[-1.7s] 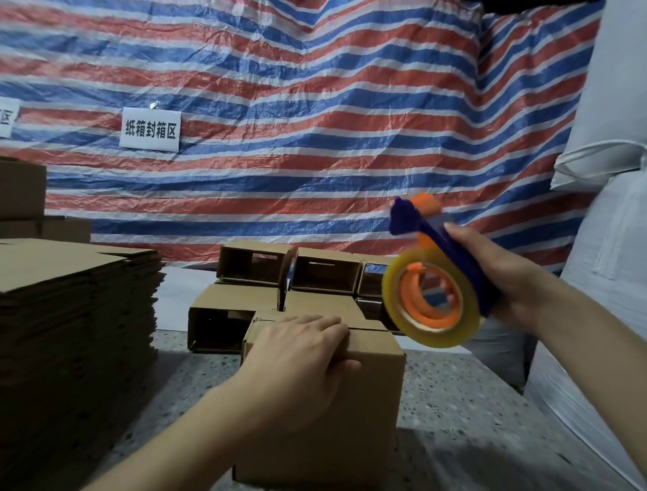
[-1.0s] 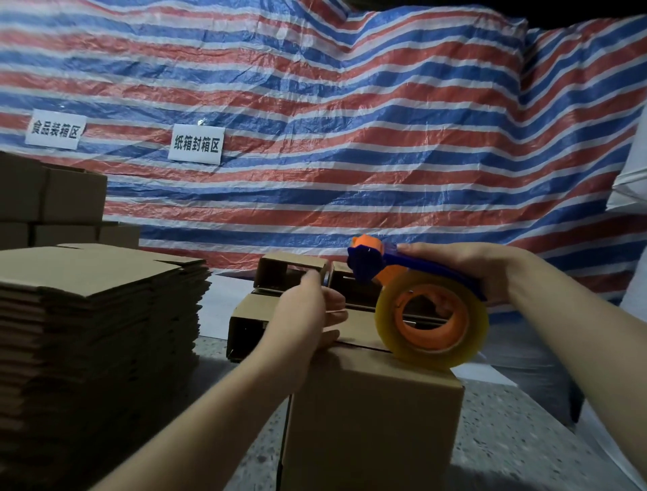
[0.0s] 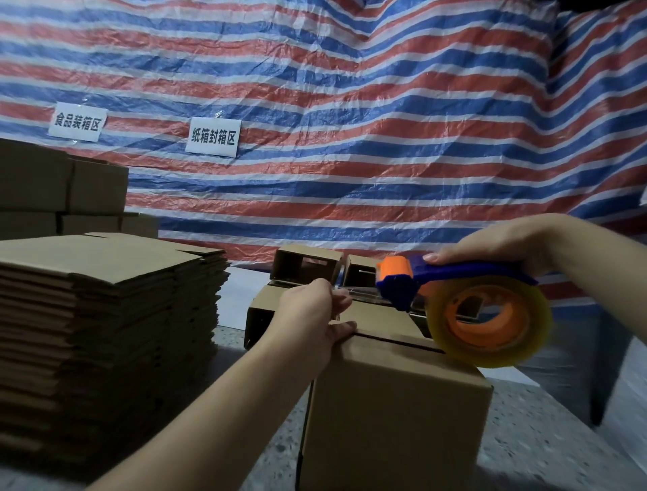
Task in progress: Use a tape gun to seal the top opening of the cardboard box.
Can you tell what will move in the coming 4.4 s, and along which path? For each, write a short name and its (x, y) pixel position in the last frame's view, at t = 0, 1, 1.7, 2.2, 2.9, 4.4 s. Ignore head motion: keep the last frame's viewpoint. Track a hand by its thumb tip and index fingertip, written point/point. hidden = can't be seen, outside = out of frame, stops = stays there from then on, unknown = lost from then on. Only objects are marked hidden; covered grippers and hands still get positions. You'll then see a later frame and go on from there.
orange and blue tape gun: (473, 306) (444, 308) (441, 311) (441, 311) (469, 308) (583, 353)
brown cardboard box: (394, 411) (396, 413) (396, 413) (396, 413) (395, 406) (402, 421)
left hand: (330, 291)/(340, 289) (318, 310)/(306, 341) (324, 330)/(309, 369) (294, 322)/(292, 352) (334, 316)/(326, 349) (454, 392)/(395, 324)
right hand: (426, 264)/(438, 282) (382, 287)/(409, 294) (378, 289)/(402, 298) (379, 288)/(402, 297) (406, 285)/(433, 294) (500, 328)/(520, 341)

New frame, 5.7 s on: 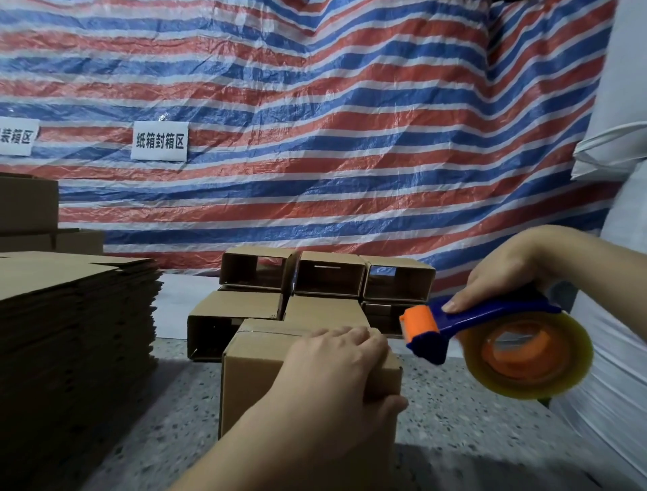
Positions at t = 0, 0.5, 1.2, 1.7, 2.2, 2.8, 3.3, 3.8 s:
orange and blue tape gun: (505, 342) (495, 418) (507, 455) stops
brown cardboard box: (308, 405) (309, 410) (309, 408) (311, 410) (309, 411) (312, 415) (306, 426) (314, 410)
left hand: (411, 394)/(394, 329) (412, 393)/(394, 333) (411, 388)/(395, 328) (410, 390)/(392, 331) (410, 395)/(381, 288) (355, 363)/(339, 285) (269, 357)/(230, 298) (226, 353)/(233, 351)
right hand: (445, 318)/(474, 329) (443, 413)/(473, 389) (419, 330)/(401, 387) (382, 346)/(359, 379) (400, 331)/(372, 311) (391, 350)/(377, 355) (393, 357)/(382, 351) (386, 360)/(385, 377)

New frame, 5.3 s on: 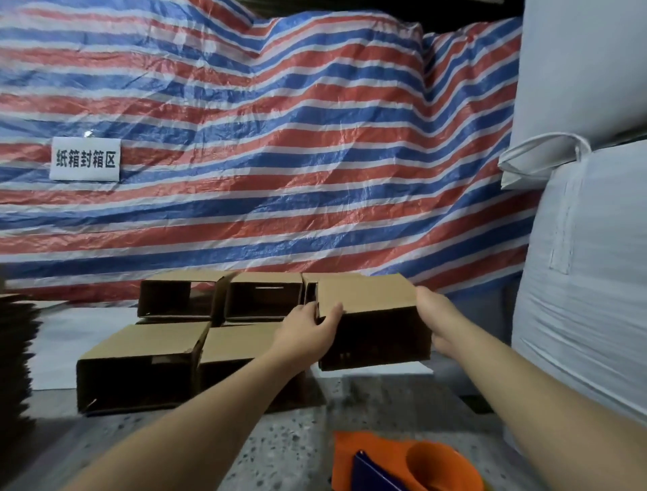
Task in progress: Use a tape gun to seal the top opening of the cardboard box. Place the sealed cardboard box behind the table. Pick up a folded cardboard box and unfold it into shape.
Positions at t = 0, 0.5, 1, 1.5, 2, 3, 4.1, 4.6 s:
brown cardboard box: (372, 322) (350, 366) (345, 360) (315, 378) stops
brown cardboard box: outside outside outside outside outside outside (250, 354) (250, 400)
left hand: (340, 301)/(323, 308) (324, 351)/(306, 332) (319, 343)/(307, 347) (298, 331)/(295, 331) outside outside (58, 220)/(63, 242) (107, 299)/(109, 313)
right hand: (405, 284)/(401, 300) (377, 336)/(371, 341) (379, 323)/(384, 331) (370, 321)/(378, 327) (189, 300)/(209, 302) (33, 318)/(87, 292) (259, 212)/(252, 257) (284, 290)/(257, 309)

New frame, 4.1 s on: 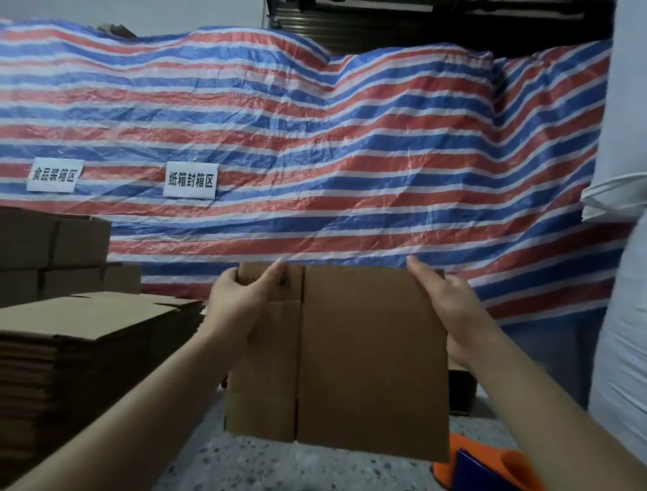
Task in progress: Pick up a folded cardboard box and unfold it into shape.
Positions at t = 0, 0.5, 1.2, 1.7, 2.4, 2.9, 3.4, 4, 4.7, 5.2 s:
brown cardboard box: (339, 359) (335, 400) (331, 404) (341, 390) (341, 422) (347, 424) (352, 426) (350, 426) (343, 430) (341, 430)
left hand: (285, 256)/(270, 266) (289, 306)/(281, 315) (281, 314)/(267, 322) (275, 314)/(290, 323) (275, 323)/(292, 348) unknown
right hand: (404, 256)/(391, 285) (404, 311)/(381, 323) (395, 319)/(370, 333) (400, 310)/(367, 325) (387, 337)/(365, 361) unknown

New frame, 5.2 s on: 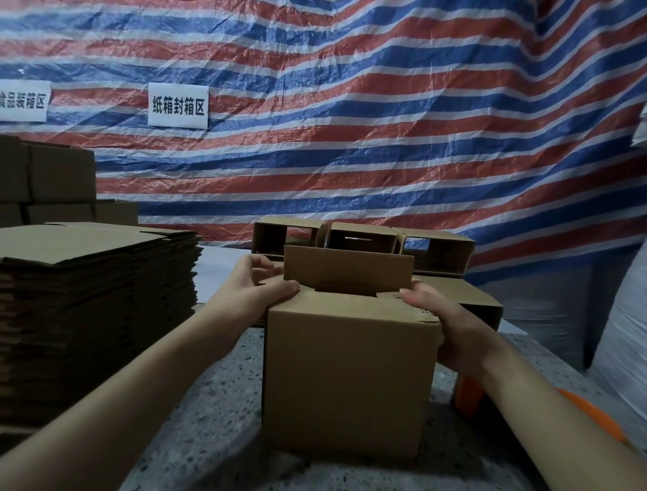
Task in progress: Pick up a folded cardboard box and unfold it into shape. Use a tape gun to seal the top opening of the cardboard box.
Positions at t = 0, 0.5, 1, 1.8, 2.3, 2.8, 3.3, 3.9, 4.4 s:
orange and blue tape gun: (571, 410) (571, 410) (571, 410) (537, 439) (503, 390) (414, 219) (377, 239) (392, 243) (414, 247)
brown cardboard box: (350, 362) (351, 368) (353, 369) (347, 377) (344, 376) (348, 375) (346, 362) (352, 364) (350, 359)
left hand: (298, 281)/(282, 265) (296, 283)/(284, 286) (375, 280)/(367, 260) (398, 328)/(377, 303) (398, 328)/(376, 300) (399, 328)/(377, 299) (291, 235)/(320, 251) (292, 246)/(307, 242) (268, 246)/(281, 246)
right hand: (398, 296)/(378, 284) (401, 292)/(389, 294) (398, 291)/(385, 299) (474, 372)/(531, 402) (476, 374)/(512, 396) (395, 153)/(398, 201) (349, 190)/(371, 227) (349, 199)/(382, 225) (364, 214)/(396, 233)

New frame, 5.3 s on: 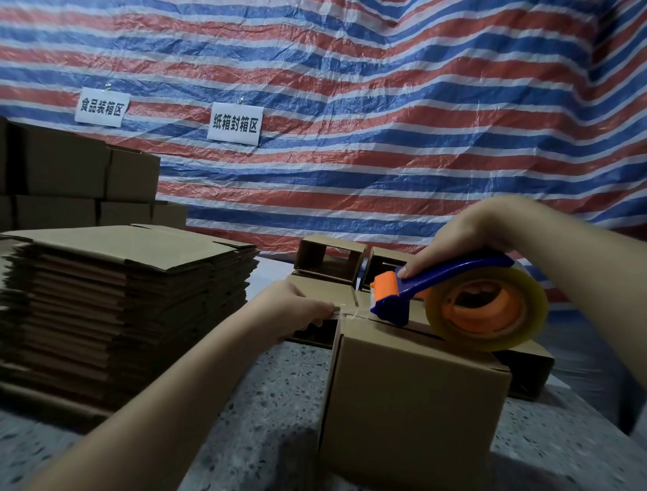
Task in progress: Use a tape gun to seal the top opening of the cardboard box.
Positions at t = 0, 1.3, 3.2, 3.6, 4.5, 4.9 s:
orange and blue tape gun: (469, 300) (467, 298) (607, 326) (598, 355) (618, 433) (562, 456)
brown cardboard box: (412, 397) (412, 397) (411, 409) (410, 412) (404, 401) (404, 402)
left hand: (336, 301)/(319, 322) (335, 279)/(321, 319) (450, 368)/(411, 331) (462, 380)/(419, 318) (533, 397)/(496, 340) (531, 396)/(498, 334)
right hand: (402, 278)/(437, 288) (399, 278)/(433, 285) (529, 304)/(535, 306) (529, 333)/(553, 339) (545, 413)/(576, 393) (530, 450)/(570, 463)

